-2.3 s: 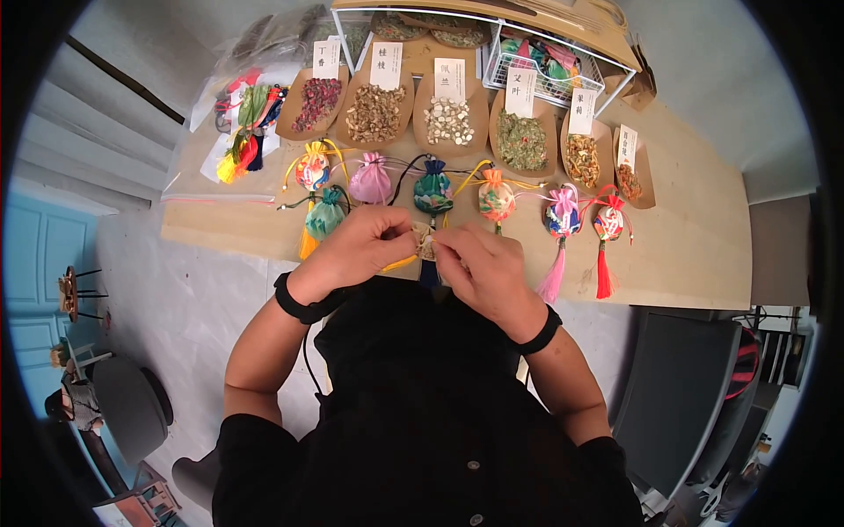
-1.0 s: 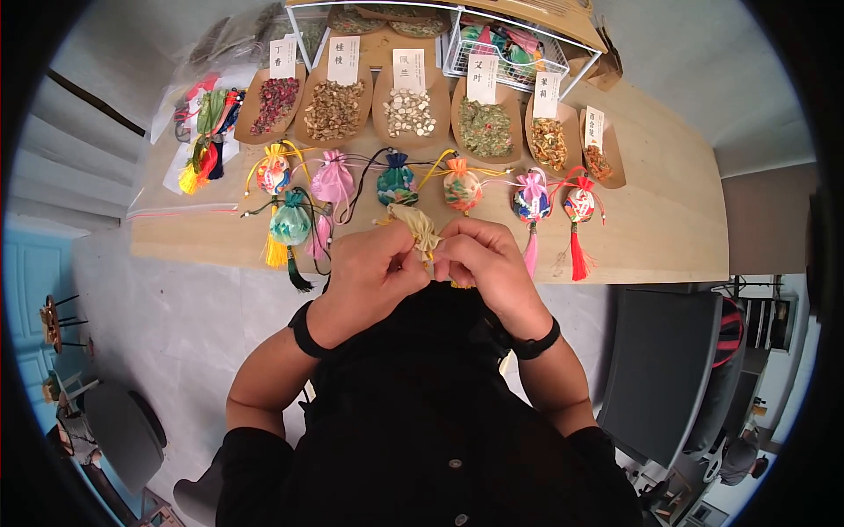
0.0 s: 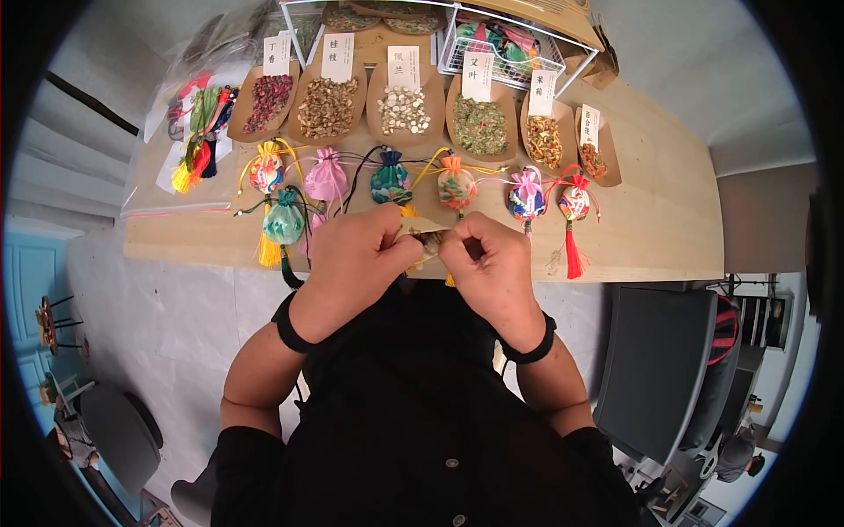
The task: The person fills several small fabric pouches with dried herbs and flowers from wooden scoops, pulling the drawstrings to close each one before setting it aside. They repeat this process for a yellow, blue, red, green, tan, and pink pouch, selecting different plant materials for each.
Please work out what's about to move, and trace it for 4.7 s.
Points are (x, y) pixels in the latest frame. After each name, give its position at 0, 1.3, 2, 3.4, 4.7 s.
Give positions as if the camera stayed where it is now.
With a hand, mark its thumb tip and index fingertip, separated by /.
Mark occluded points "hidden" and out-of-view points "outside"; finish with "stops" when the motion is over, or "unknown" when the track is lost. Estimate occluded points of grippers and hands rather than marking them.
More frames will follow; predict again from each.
tan patterned pouch with yellow tassel: (425, 245) (385, 225) (305, 174) (320, 99) (319, 85)
left hand: (411, 243)/(382, 248) (378, 221)/(339, 233) (341, 210)/(361, 202) (318, 58)/(306, 75) (312, 43)/(304, 60)
right hand: (450, 236)/(454, 246) (393, 259)/(394, 237) (318, 159)/(326, 148) (334, 81)/(334, 91) (330, 78)/(335, 83)

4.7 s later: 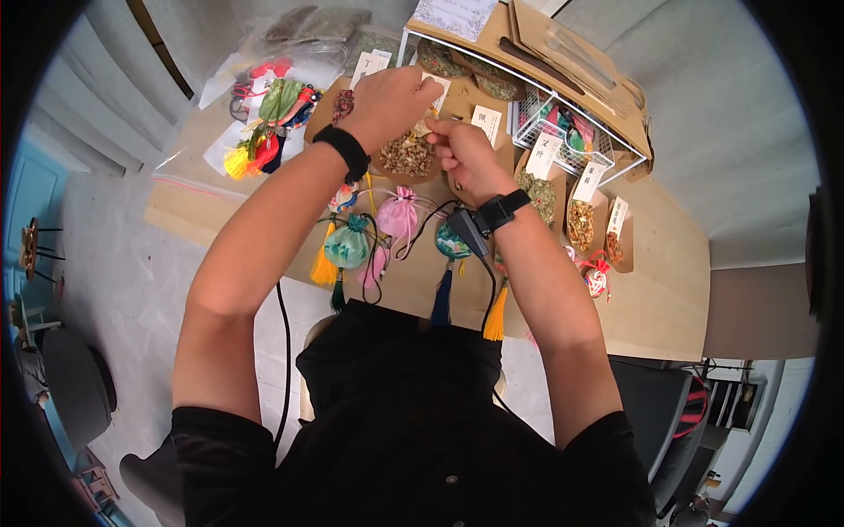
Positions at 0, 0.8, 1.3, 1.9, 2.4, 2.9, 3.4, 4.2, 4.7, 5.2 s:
tan patterned pouch with yellow tassel: (421, 126) (415, 128) (399, 126) (261, 81) (275, 91) hidden hidden (274, 98) stops
mint green pouch with dark green tassel: (348, 245) (348, 245) (348, 245) (348, 245) (348, 245) (348, 245) (348, 245) (347, 248) (437, 301) (478, 309)
left hand: (434, 87)/(413, 97) (415, 93)/(394, 105) (381, 121)/(368, 149) (240, 87)/(250, 101) (265, 100)/(251, 118) (286, 78)/(267, 67) (294, 76)/(277, 72) (355, 262)/(337, 234) (433, 310)/(425, 285) (458, 325)/(464, 299)
right hand: (430, 122)/(433, 129) (428, 129)/(434, 139) (426, 130)/(424, 138) (524, 259)/(513, 258) (546, 301)/(539, 302) (518, 302)/(512, 300) (431, 275)/(435, 259) (378, 257)/(377, 246) (464, 320)/(461, 315) (493, 332)/(494, 333)

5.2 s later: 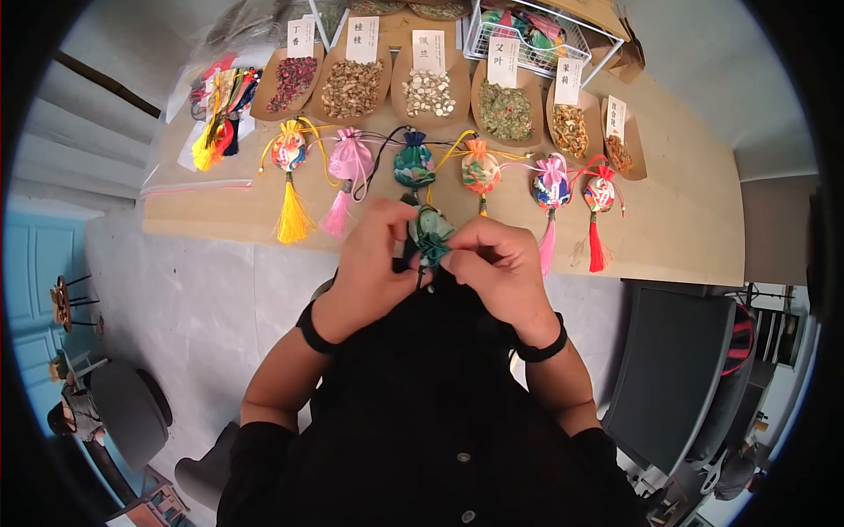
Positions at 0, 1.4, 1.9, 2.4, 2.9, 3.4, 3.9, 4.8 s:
mint green pouch with dark green tassel: (430, 235) (431, 246) (439, 277) (445, 242) (449, 241) (437, 237) (417, 212) (272, 125)
left hand: (413, 257)/(405, 224) (410, 261)/(393, 272) (425, 300)/(407, 304) (431, 268)/(406, 258) (427, 257)/(419, 236) (407, 228)/(402, 219) (391, 213)/(387, 210) (208, 152)/(322, 158)
right hand: (447, 258)/(448, 258) (436, 253)/(453, 231) (444, 276)/(439, 256) (448, 254)/(448, 232) (475, 254)/(474, 228) (459, 246)/(468, 219) (429, 241)/(423, 221) (297, 106)/(291, 90)

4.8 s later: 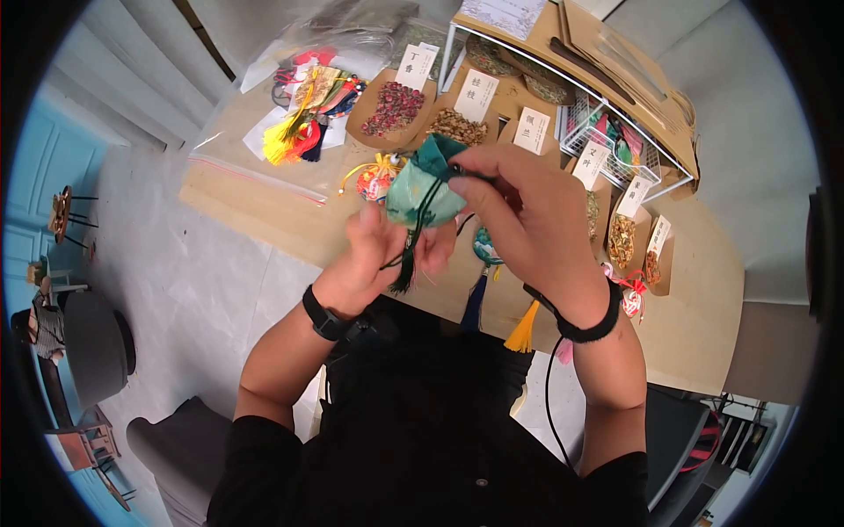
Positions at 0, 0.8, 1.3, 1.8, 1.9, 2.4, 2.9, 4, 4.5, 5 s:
mint green pouch with dark green tassel: (425, 188) (363, 107) (380, 107) (390, 103) (392, 104) (399, 90) (397, 90) (308, 74) (302, 82) (329, 83)
left hand: (361, 196)/(451, 233) (338, 121)/(339, 147) (368, 92)/(358, 96) (390, 71)/(370, 81) (392, 76)/(373, 84) (390, 68)/(373, 72) (395, 70)/(374, 74) (285, 82)/(296, 103) (306, 99)/(273, 94) (305, 77)/(306, 74)
right hand: (467, 189)/(465, 167) (384, 95)/(389, 94) (395, 102)/(398, 100) (399, 99)/(400, 95) (401, 99)/(403, 96) (423, 103)/(421, 96) (458, 133)/(448, 127) (599, 298)/(594, 289) (591, 306)/(585, 300) (583, 313)/(579, 304)

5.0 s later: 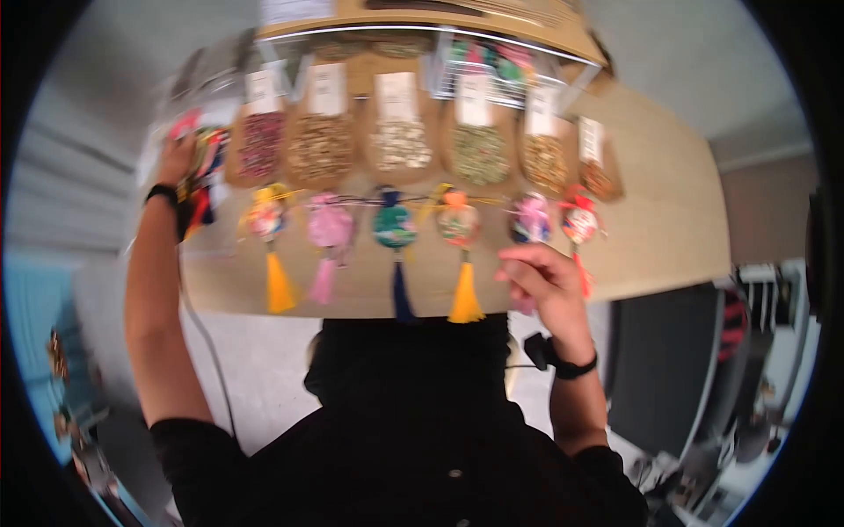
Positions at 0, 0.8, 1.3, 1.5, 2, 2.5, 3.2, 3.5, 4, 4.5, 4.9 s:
red and white pouch with red tassel: (579, 220) (586, 222) (592, 254) (599, 268) (600, 277) (590, 254) (581, 276) (584, 275) (578, 289) stops
left hand: (190, 143)/(190, 139) (363, 257)/(377, 243) (575, 253)/(575, 241) (584, 258)/(576, 255) (590, 276)/(576, 287) (584, 270)/(575, 264) (565, 278)/(558, 289) (582, 283)/(574, 285) (568, 305)/(555, 299) (567, 292)/(551, 296) (568, 297)/(560, 298)
right hand: (510, 264)/(502, 255) (582, 231)/(599, 218) (585, 266)/(602, 256) (582, 276)/(602, 268) (582, 279)/(603, 273) (595, 285)/(606, 269) (586, 289)/(583, 274) (586, 287)/(583, 279) (588, 292)/(587, 297) (597, 291)/(600, 290) (582, 293)/(588, 284)

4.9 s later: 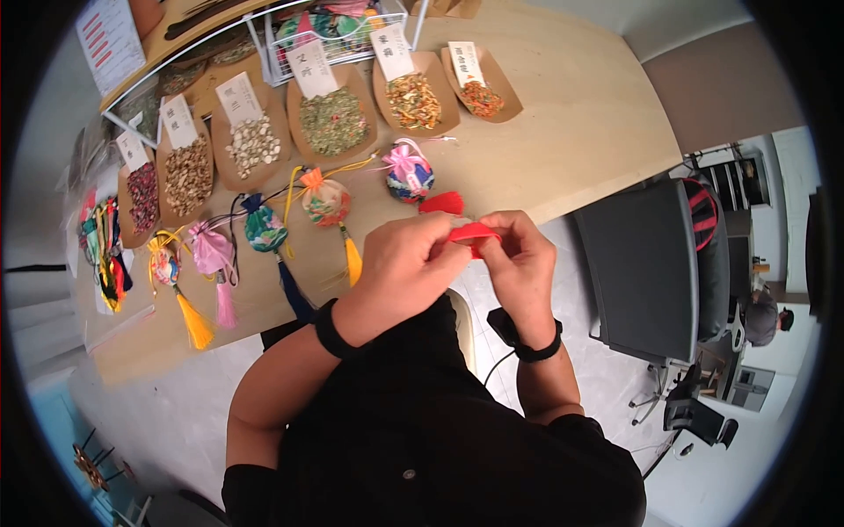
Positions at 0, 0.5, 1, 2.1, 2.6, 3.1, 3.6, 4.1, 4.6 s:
red and white pouch with red tassel: (470, 235) (467, 236) (496, 213) (494, 76) (498, 80) (498, 80) (501, 80) (498, 85) (503, 88)
left hand: (452, 245)/(444, 249) (439, 230)/(429, 250) (468, 208)/(452, 224) (482, 57)/(465, 86) (500, 55)/(479, 63) (480, 60)/(488, 65) (492, 54)/(488, 60) (497, 55)/(486, 61) (490, 58)/(489, 64)
right hand: (479, 233)/(484, 221) (490, 236)/(505, 220) (489, 241)/(495, 230) (513, 68)/(509, 75) (511, 79)/(503, 90) (517, 76)/(501, 84) (516, 74)/(502, 83) (509, 77)/(502, 87) (510, 76)/(512, 92)

